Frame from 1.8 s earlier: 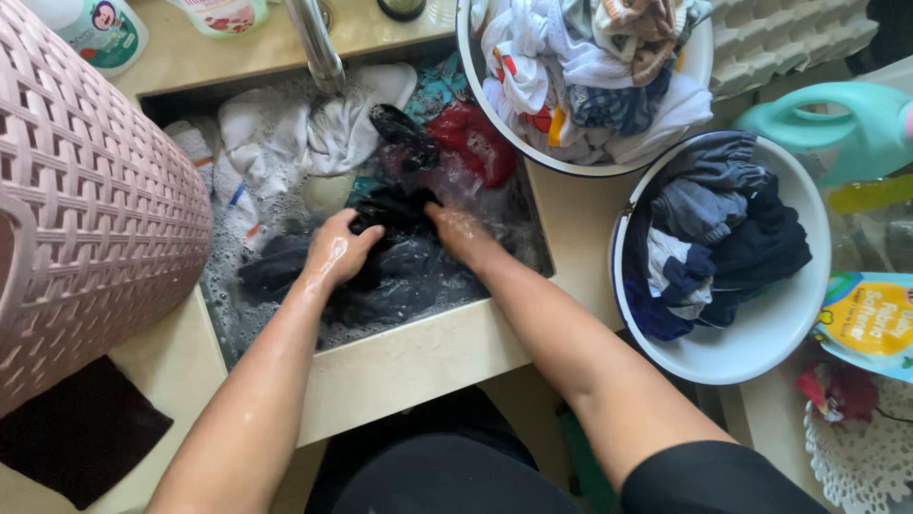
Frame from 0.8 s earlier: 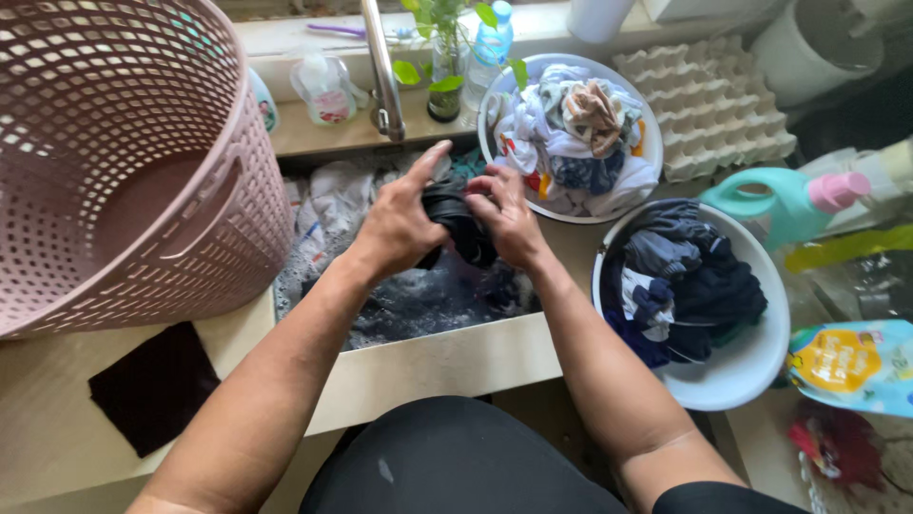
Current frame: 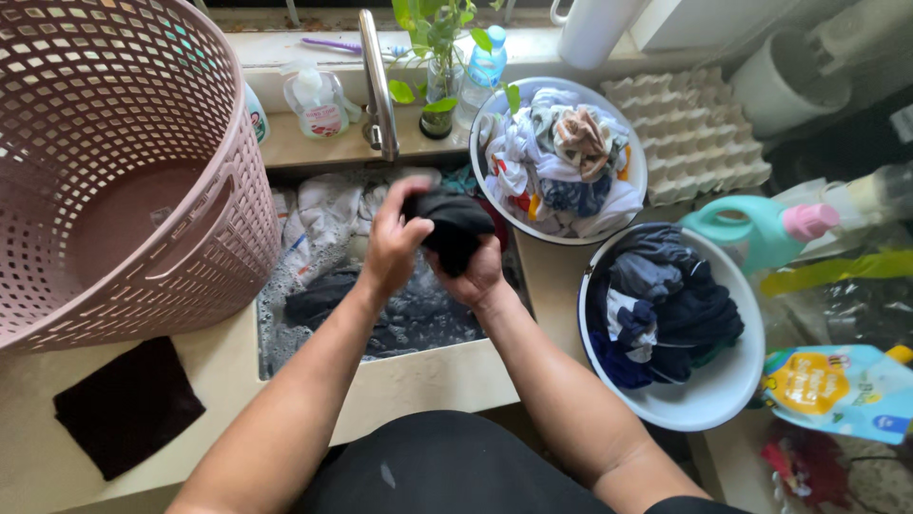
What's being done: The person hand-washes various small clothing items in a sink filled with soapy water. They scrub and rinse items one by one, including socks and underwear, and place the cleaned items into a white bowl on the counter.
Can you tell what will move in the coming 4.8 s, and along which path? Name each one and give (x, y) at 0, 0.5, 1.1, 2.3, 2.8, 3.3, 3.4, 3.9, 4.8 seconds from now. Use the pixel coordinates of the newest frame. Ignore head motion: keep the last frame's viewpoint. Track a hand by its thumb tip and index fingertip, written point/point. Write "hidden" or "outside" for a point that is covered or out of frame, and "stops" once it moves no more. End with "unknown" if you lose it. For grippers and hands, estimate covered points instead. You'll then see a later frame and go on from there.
black garment: (454, 226) (430, 222) (440, 234) (649, 294) (684, 308) stops
dark grey underwear: (322, 300) (322, 300) (322, 300) (322, 300) (327, 311) (364, 301) (357, 300) (427, 272) (429, 279)
left hand: (432, 217)/(431, 186) (417, 222)/(400, 205) (461, 228)/(457, 220) (574, 279)/(574, 249) (399, 322)/(392, 304) (434, 239)/(409, 227) (429, 226)/(402, 213) (395, 255)/(375, 223) (410, 276)/(421, 266)
right hand: (472, 219)/(443, 215) (426, 237)/(403, 224) (422, 257)/(421, 236) (580, 322)/(626, 279) (486, 302)/(492, 277) (415, 248)/(409, 236) (418, 223)/(419, 219) (475, 223)/(468, 187) (444, 270)/(443, 255)

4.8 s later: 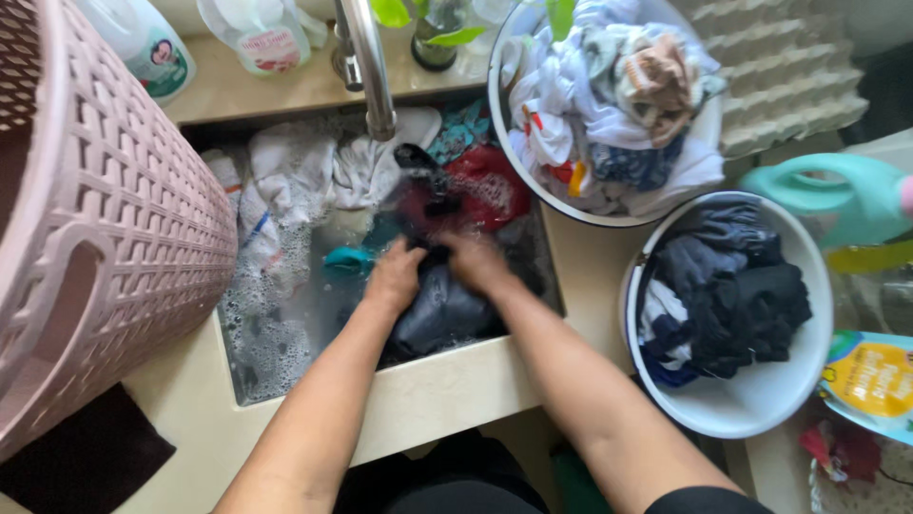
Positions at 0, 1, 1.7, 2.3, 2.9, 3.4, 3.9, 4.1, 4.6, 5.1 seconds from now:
dark grey underwear: (439, 300) (405, 258) (390, 278) (416, 265) (446, 317) (400, 370) (463, 304) (433, 309) (411, 278) (385, 277)
left hand: (413, 261)/(425, 247) (414, 204)/(433, 215) (378, 200)/(398, 201) (394, 218)/(407, 212) (351, 203)/(398, 162) (243, 260)/(362, 182) (347, 282)/(411, 270) (378, 296)/(391, 278) (391, 284)/(392, 282) (368, 250)/(386, 243)
right hand: (453, 254)/(450, 234) (390, 239)/(405, 241) (379, 250)/(381, 249) (413, 213)/(424, 200) (439, 307)/(445, 195) (375, 321)/(383, 286) (541, 251)/(549, 239) (469, 235)/(484, 225) (440, 260)/(443, 249) (353, 293)/(373, 271)

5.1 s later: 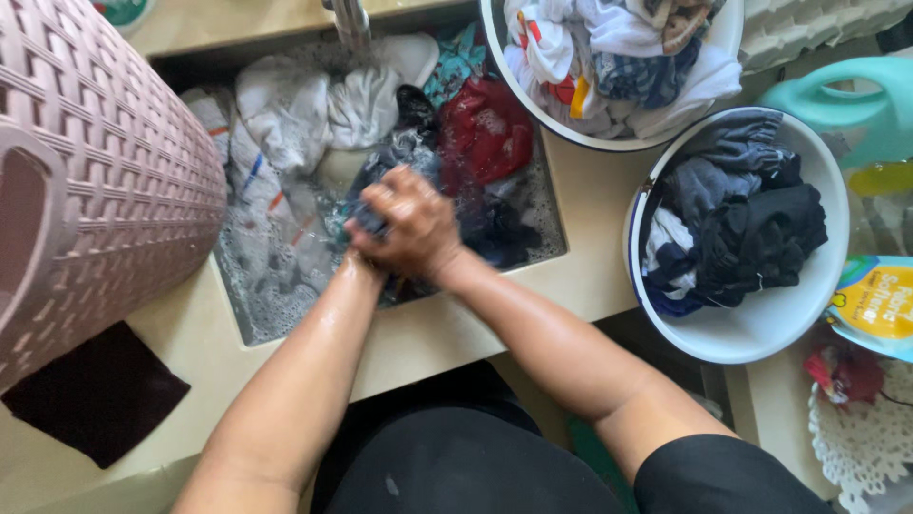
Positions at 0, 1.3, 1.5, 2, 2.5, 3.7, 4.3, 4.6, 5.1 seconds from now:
dark grey underwear: (392, 193) (403, 192) (404, 189) (408, 216) (378, 170) (476, 208) (526, 198) (518, 225) (480, 264)
left hand: (372, 178)/(390, 170) (362, 168)/(398, 158) (382, 166)/(412, 164) (397, 217)/(374, 217) (355, 181)/(330, 185) (411, 219)/(394, 152) (548, 130)/(546, 41) (475, 167)/(457, 70) (499, 274)/(419, 174)
right hand: (359, 212)/(379, 190) (349, 234)/(357, 212) (399, 139)/(410, 151) (447, 195)/(444, 182) (337, 215)/(349, 196) (535, 95)/(552, 73) (429, 247)/(436, 178) (480, 206)/(430, 187) (484, 168)/(437, 166)

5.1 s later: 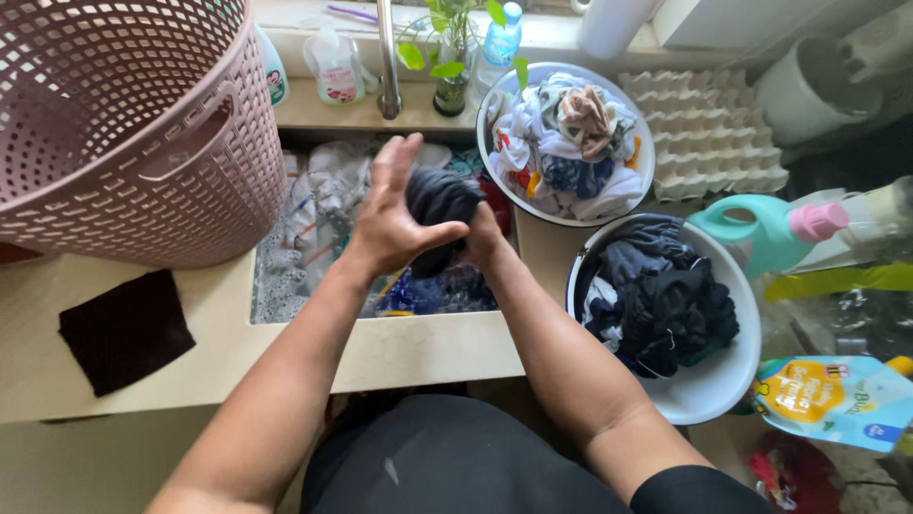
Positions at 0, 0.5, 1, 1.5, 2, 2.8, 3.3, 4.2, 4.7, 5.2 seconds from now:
dark grey underwear: (442, 211) (457, 214) (452, 211) (451, 228) (751, 294) (692, 335) stops
blue underwear with yellow trim: (414, 294) (414, 294) (414, 294) (414, 294) (414, 294) (414, 294) (405, 271) (437, 197) (431, 250) (411, 212)
left hand: (454, 224)/(415, 153) (473, 199)/(460, 185) (458, 195)/(464, 185) (461, 216)/(459, 209) (709, 332)/(748, 286) (481, 223)/(476, 210) (382, 256)/(387, 253) (380, 145)/(383, 137) (405, 233)/(381, 231) (418, 225)/(425, 225)
right hand: (463, 189)/(433, 186) (511, 168)/(466, 155) (465, 198)/(443, 196) (464, 224)/(457, 229) (744, 287)/(807, 277) (679, 217)/(695, 189) (424, 289)/(419, 254) (509, 209)/(503, 208) (471, 224)/(493, 207) (411, 198)/(414, 201)

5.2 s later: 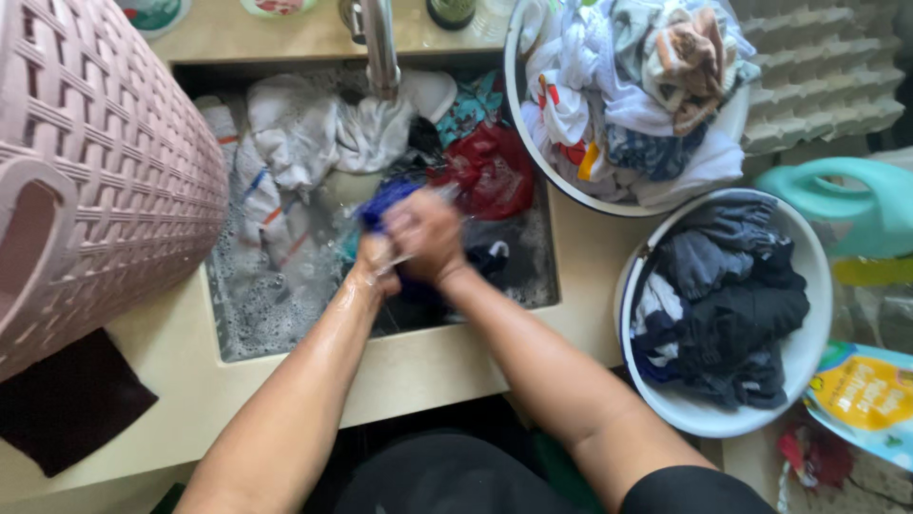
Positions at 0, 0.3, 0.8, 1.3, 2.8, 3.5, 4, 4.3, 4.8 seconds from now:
blue underwear with yellow trim: (392, 211) (394, 220) (397, 239) (363, 215) (395, 207) (410, 214) (387, 218) (382, 217) (404, 191)
left hand: (402, 214)/(411, 210) (388, 192)/(412, 194) (361, 228)/(340, 221) (372, 202)/(395, 200) (382, 189)/(410, 192) (393, 196)/(411, 205) (377, 186)/(399, 178) (374, 186)/(397, 190) (389, 186)/(401, 186)
right hand: (391, 213)/(396, 213) (380, 229)/(388, 226) (445, 197)/(453, 175) (355, 225)/(369, 221) (385, 222)/(396, 226) (415, 182)/(425, 183) (374, 249)/(382, 236) (374, 253)/(391, 246) (397, 190)/(422, 180)

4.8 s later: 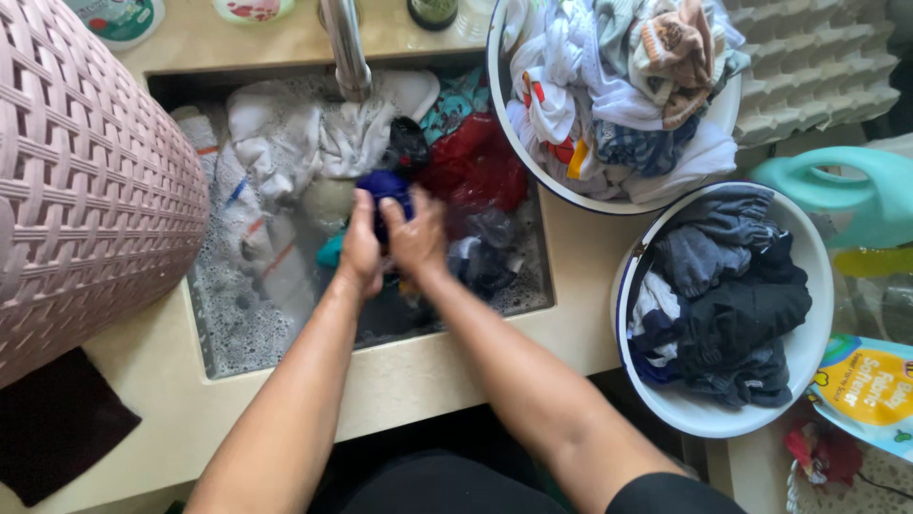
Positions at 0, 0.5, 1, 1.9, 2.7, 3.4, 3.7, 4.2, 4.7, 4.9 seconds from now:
blue underwear with yellow trim: (385, 200) (356, 221) (391, 237) (392, 226) (354, 218) (372, 238) (378, 239) (370, 227) (385, 227) (397, 254)
left hand: (370, 195)/(383, 194) (345, 189)/(350, 217) (351, 240)/(341, 242) (374, 195)/(388, 198) (349, 198)/(382, 200) (362, 213)/(373, 218) (347, 222)/(333, 212) (361, 212)/(388, 218) (398, 275)/(358, 203) (414, 258)/(393, 220)
right hand: (379, 199)/(404, 187) (337, 276)/(354, 268) (441, 204)/(441, 188) (342, 250)/(362, 233) (335, 248)/(352, 239) (391, 216)/(401, 214) (406, 198)/(426, 183) (361, 216)/(377, 218) (400, 231)/(399, 211) (398, 253)/(406, 240)

